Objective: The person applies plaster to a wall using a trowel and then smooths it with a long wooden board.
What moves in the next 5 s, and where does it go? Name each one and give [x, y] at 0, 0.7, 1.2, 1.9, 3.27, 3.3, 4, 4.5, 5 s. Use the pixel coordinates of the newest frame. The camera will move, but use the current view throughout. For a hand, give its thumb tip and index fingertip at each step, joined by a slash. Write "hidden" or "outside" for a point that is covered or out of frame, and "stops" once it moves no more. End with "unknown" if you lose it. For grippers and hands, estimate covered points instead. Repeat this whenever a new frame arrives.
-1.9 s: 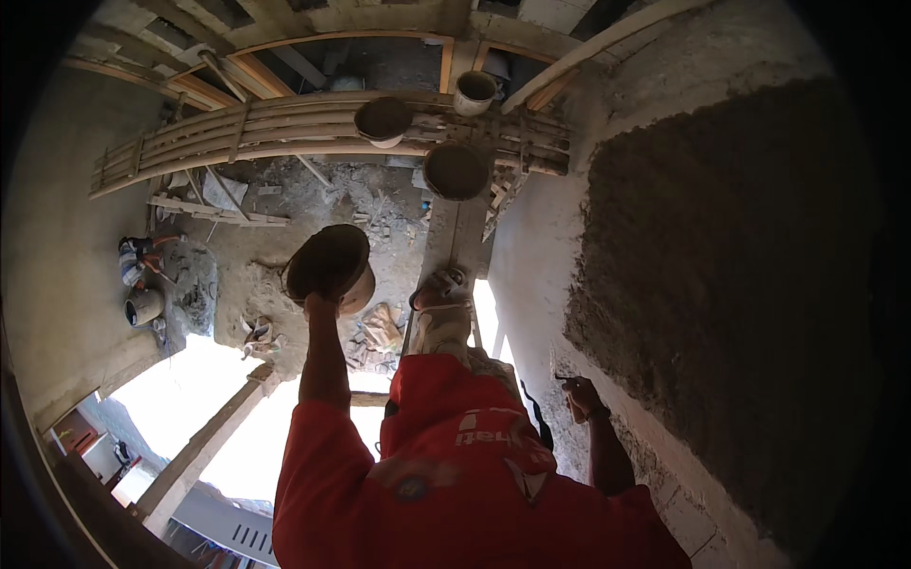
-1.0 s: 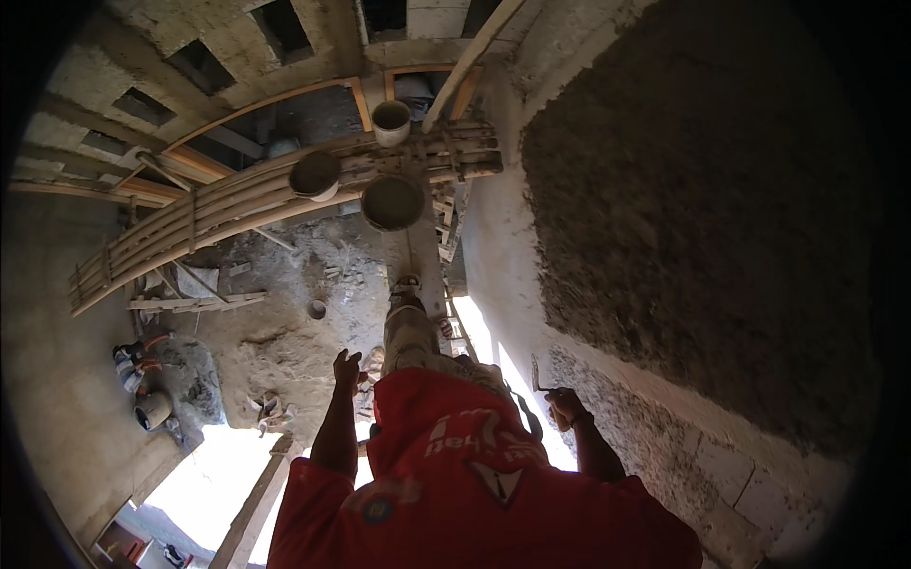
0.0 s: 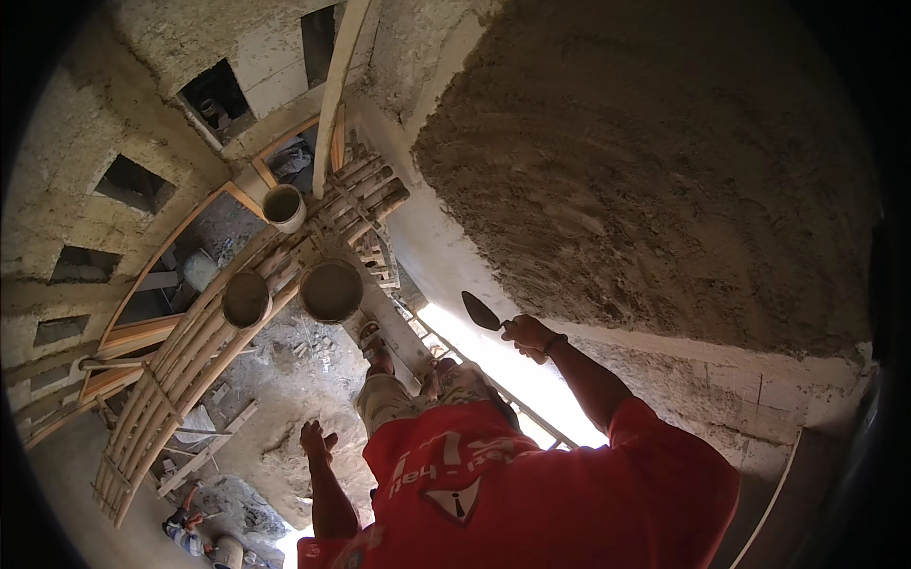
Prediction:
wooden-handled steel trowel: [484, 314] [499, 370] [477, 315] [378, 284] [331, 296] [332, 297] [347, 288] [349, 293] [341, 292]
left hand: [316, 420]/[310, 419] [325, 402]/[317, 400] [328, 408]/[321, 408] [336, 366]/[324, 360] [322, 323]/[317, 318] stops
right hand: [503, 334]/[511, 340] [511, 386]/[518, 394] [494, 336]/[499, 343] [396, 287]/[399, 281] [353, 294]/[350, 288] [354, 295]/[351, 290] [363, 286]/[363, 278] stops

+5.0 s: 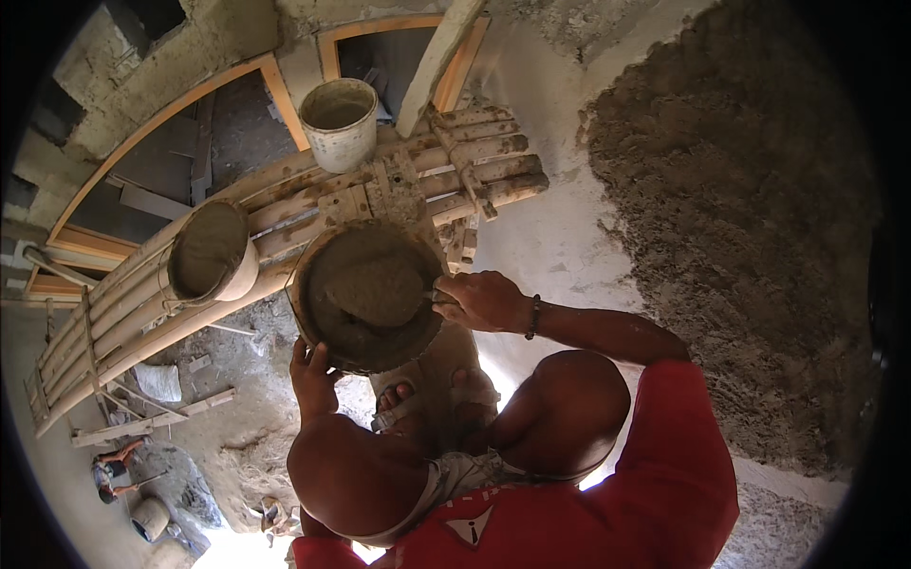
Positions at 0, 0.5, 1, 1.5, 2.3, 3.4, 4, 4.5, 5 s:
wooden-handled steel trowel: [391, 292] [461, 223] [712, 152] [512, 202] [397, 286] [712, 117] [592, 148] [661, 149] [581, 113]
large mortar-filled bucket: [370, 296] [378, 292] [379, 285] [373, 288] [362, 298] [388, 276] [389, 274] [384, 281] [387, 285]
right hand: [444, 308]/[448, 287] [536, 263]/[536, 225] [717, 165]/[720, 164] [554, 239]/[551, 224] [447, 289]/[435, 267] [709, 135]/[716, 135] [601, 173]/[611, 171] [666, 185]/[682, 177] [648, 181]/[641, 150]

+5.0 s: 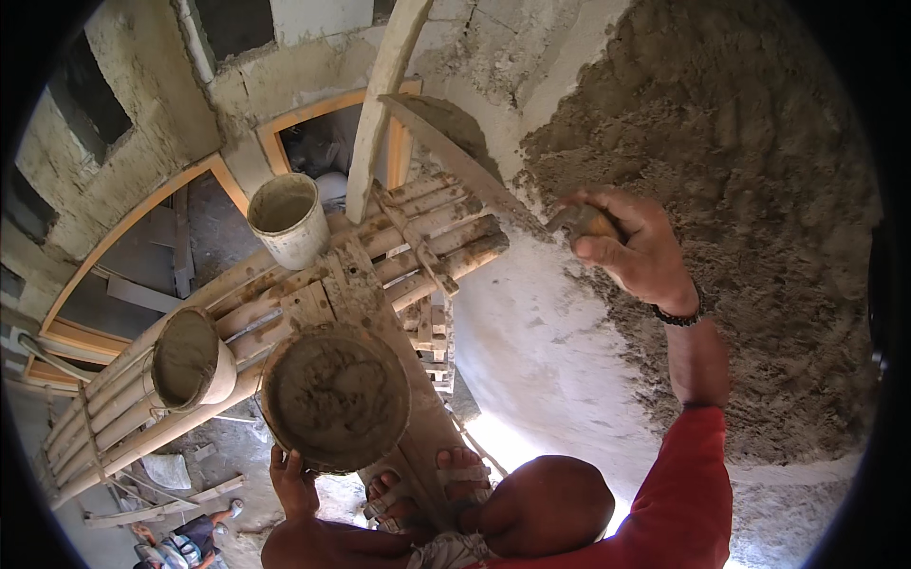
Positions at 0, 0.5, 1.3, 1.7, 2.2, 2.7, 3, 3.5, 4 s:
wooden-handled steel trowel: [487, 182] [539, 192] [363, 404] [352, 393] [487, 306] [544, 249] [379, 329] [353, 390] [364, 369]
left hand: [296, 450]/[290, 440] [302, 451]/[294, 437] [313, 441]/[302, 427] [301, 444]/[295, 430] [293, 447]/[285, 433] [303, 443]/[295, 428] [311, 439]/[302, 424] [310, 441]/[302, 428] [299, 444]/[292, 429]
right hand: [576, 240]/[567, 201] [585, 236]/[591, 222] [404, 404]/[393, 386] [409, 402]/[398, 384] [567, 340]/[557, 310] [607, 296]/[610, 282] [439, 338]/[425, 327] [405, 397]/[393, 377] [431, 391]/[420, 363]

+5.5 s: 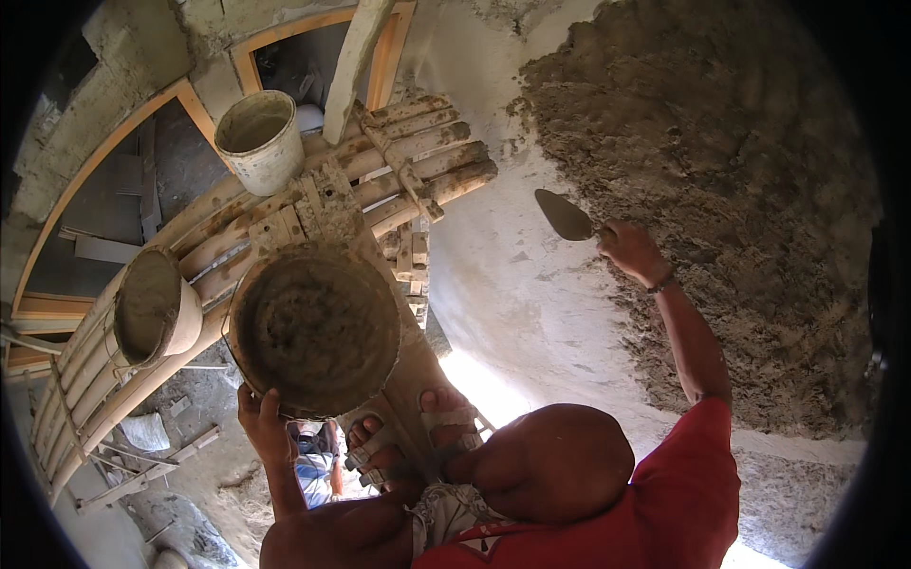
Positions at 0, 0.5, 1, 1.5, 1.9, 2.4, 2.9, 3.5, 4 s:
wooden-handled steel trowel: [568, 218] [605, 154] [597, 104] [710, 138] [372, 241] [346, 333] [333, 311] [597, 35] [576, 66]
left hand: [273, 393]/[264, 377] [269, 392]/[262, 376] [269, 390]/[261, 374] [280, 389]/[273, 374] [286, 381]/[273, 362] [292, 385]/[279, 369] [274, 392]/[265, 375] stops
right hand: [597, 245]/[604, 236] [631, 183]/[638, 185] [657, 182]/[666, 155] [703, 160]/[701, 162] [443, 255]/[432, 241] [385, 334]/[373, 311] [403, 322]/[395, 295] [684, 82]/[665, 79] [614, 109]/[617, 104]

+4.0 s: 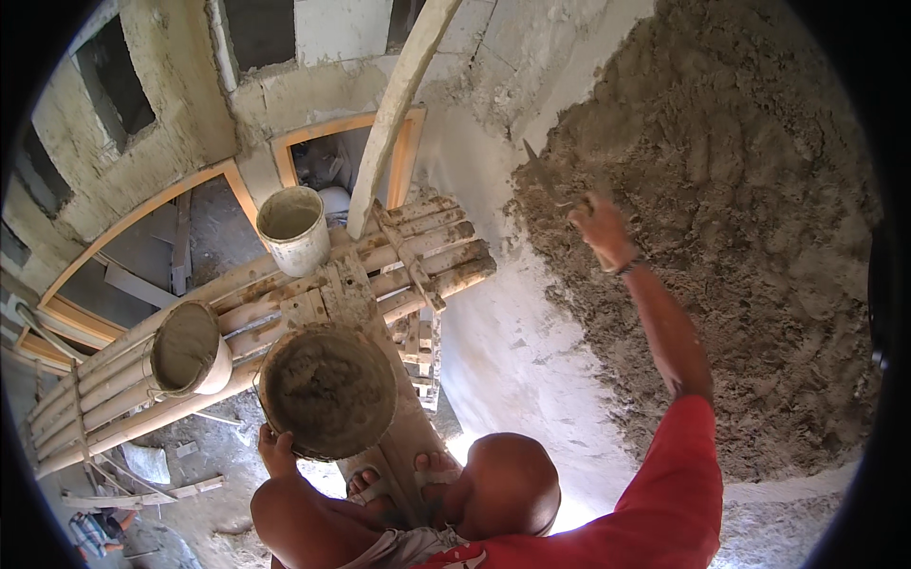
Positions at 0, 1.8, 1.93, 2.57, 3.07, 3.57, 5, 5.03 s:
wooden-handled steel trowel: [548, 176] [686, 134] [619, 152] [616, 77] [720, 28] [544, 158] [345, 394] [347, 392]
left hand: [290, 433]/[285, 422] [287, 433]/[282, 422] [286, 435]/[280, 424] [290, 432]/[285, 421] [287, 432]/[282, 421] [293, 431]/[279, 416] [310, 438]/[297, 421] [312, 438]/[299, 421]
right hand: [579, 211]/[585, 205] [681, 142]/[688, 136] [616, 168]/[626, 161] [640, 100]/[649, 105] [744, 107]/[701, 59] [579, 206]/[580, 184] [392, 412]/[382, 394] [394, 411]/[384, 393]

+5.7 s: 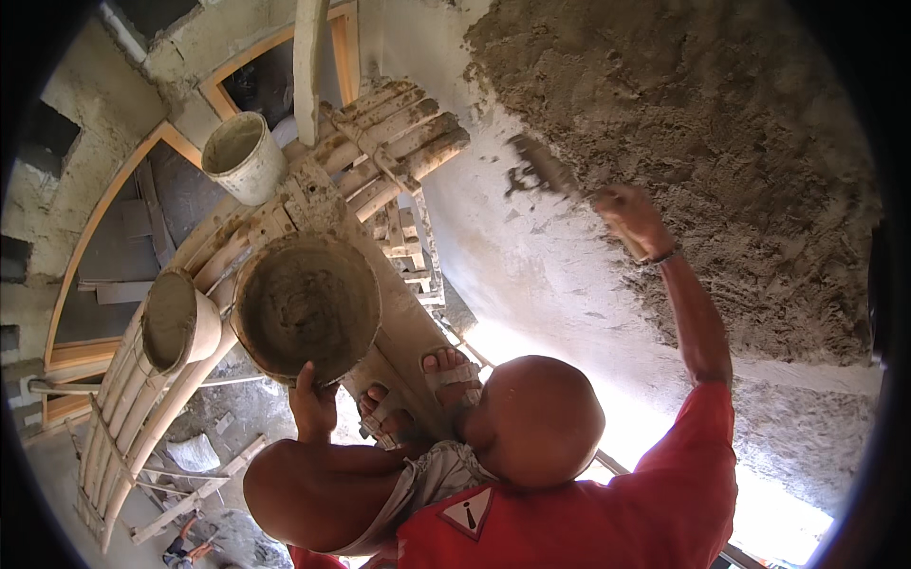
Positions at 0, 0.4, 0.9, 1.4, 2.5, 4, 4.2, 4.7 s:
wooden-handled steel trowel: [552, 171] [561, 186] [539, 180] [592, 169] [695, 68] [349, 311] [339, 296] [560, 44]
large mortar-filled bucket: [306, 309] [306, 312] [308, 309] [307, 310] [312, 303] [328, 312] [319, 315] [313, 316]
left hand: [309, 368]/[313, 353] [314, 368]/[318, 358] [335, 378]/[324, 366] [319, 374]/[317, 363] [327, 366]/[329, 358] [324, 371]/[318, 353] [313, 375]/[303, 351] [302, 375]/[290, 357]
right hand: [607, 205]/[601, 201] [597, 224]/[601, 211] [554, 205]/[561, 201] [613, 211]/[622, 197] [695, 75]/[695, 73] [426, 300]/[413, 272] [411, 305]/[399, 276] [651, 91]/[623, 85]

